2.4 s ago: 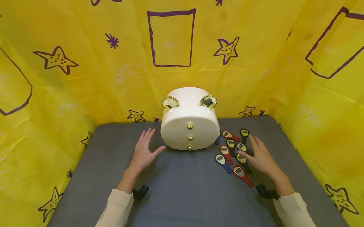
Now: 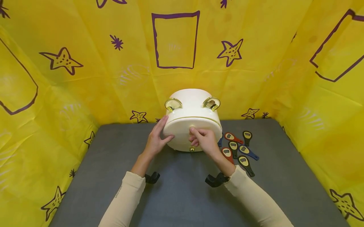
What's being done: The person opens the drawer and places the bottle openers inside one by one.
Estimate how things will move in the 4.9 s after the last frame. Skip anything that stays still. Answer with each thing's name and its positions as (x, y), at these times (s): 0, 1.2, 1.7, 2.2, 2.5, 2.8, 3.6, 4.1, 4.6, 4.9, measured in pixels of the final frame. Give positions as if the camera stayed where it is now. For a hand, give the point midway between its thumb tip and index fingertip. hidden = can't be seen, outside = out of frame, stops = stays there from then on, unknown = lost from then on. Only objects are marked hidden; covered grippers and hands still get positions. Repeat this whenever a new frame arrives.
white arch-fronted drawer with gold knob: (193, 126) (193, 141) stops
blue bottle opener: (248, 152) (248, 152) (248, 152) (248, 152) (248, 152) (248, 152) (248, 151) (254, 142) (241, 118) (219, 117)
left hand: (168, 127) (167, 127) (167, 127) (167, 127) (167, 127) (164, 126) (162, 123) stops
right hand: (188, 132) (189, 159) (199, 165) (239, 153) (254, 142) (259, 153) (252, 156) (259, 149) (246, 125) (225, 123)

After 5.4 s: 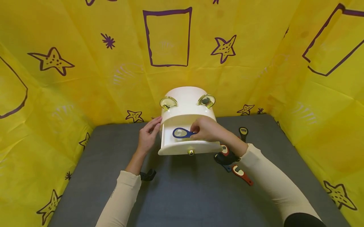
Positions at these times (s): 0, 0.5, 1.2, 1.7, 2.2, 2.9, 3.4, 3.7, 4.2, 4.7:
blue bottle opener: (184, 133) (179, 139) stops
black bottle opener: (243, 134) (243, 134) (243, 134) (243, 132) (242, 132) (246, 103) (229, 98) (212, 106) (192, 124) (185, 130)
right hand: (190, 137) (198, 125) (241, 126) (243, 138) (244, 139) (249, 110) (234, 107) (219, 115) (198, 131) (191, 135)

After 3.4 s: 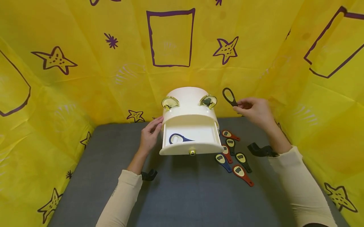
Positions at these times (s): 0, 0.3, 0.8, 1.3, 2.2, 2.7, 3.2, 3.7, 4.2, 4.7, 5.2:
black bottle opener: (231, 99) (214, 106) (194, 124) (187, 130) (184, 130) stops
black bottle opener: (242, 161) (242, 161) (242, 161) (242, 161) (242, 161) (242, 161) (243, 161) (243, 161) (243, 159) (244, 151) (246, 140)
right hand: (235, 108) (220, 115) (200, 131) (193, 135) (227, 129) (242, 151) (248, 167) (247, 169) (250, 170) (249, 160) (251, 150)

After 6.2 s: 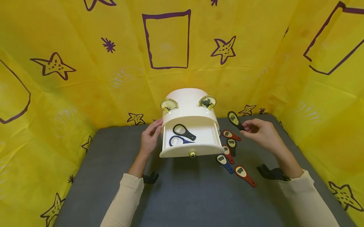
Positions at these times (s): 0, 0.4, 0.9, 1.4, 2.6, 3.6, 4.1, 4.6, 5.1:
white arch-fronted drawer with gold knob: (192, 142) (192, 142) (192, 142) (192, 142) (192, 142) (191, 141) (191, 136) (190, 125) (190, 125)
black bottle opener: (237, 122) (218, 121) (202, 125) (202, 130) (201, 129) (201, 129) (201, 129) hidden hidden
right hand: (242, 131) (224, 129) (209, 132) (210, 136) (215, 157) (188, 160) (189, 150) (186, 131) (189, 136)

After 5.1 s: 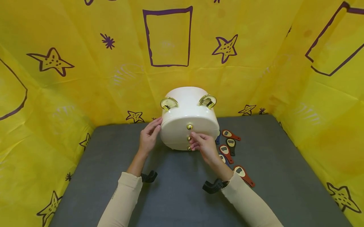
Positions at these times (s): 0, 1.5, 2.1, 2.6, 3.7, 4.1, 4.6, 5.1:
white rectangular drawer with gold knob: (189, 137) (190, 146) (191, 151) stops
blue bottle opener: (218, 139) hidden hidden hidden hidden hidden hidden (225, 127)
right hand: (188, 135) (189, 160) (190, 169) (193, 172) (222, 139) (222, 138) (222, 139) (229, 134)

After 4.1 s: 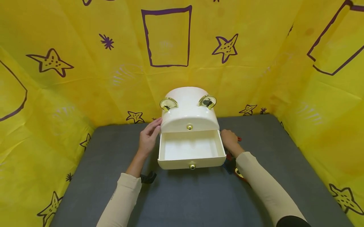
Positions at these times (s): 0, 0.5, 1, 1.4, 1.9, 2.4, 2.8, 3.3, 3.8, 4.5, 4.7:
blue bottle opener: hidden hidden (226, 128) (242, 107) (231, 100) (191, 121) (175, 143) (175, 148) (174, 153) stops
right hand: (222, 138) (222, 139) (229, 135) (243, 115) (233, 110) (197, 132) (182, 150) (182, 154) (177, 155) (223, 154) (227, 149)

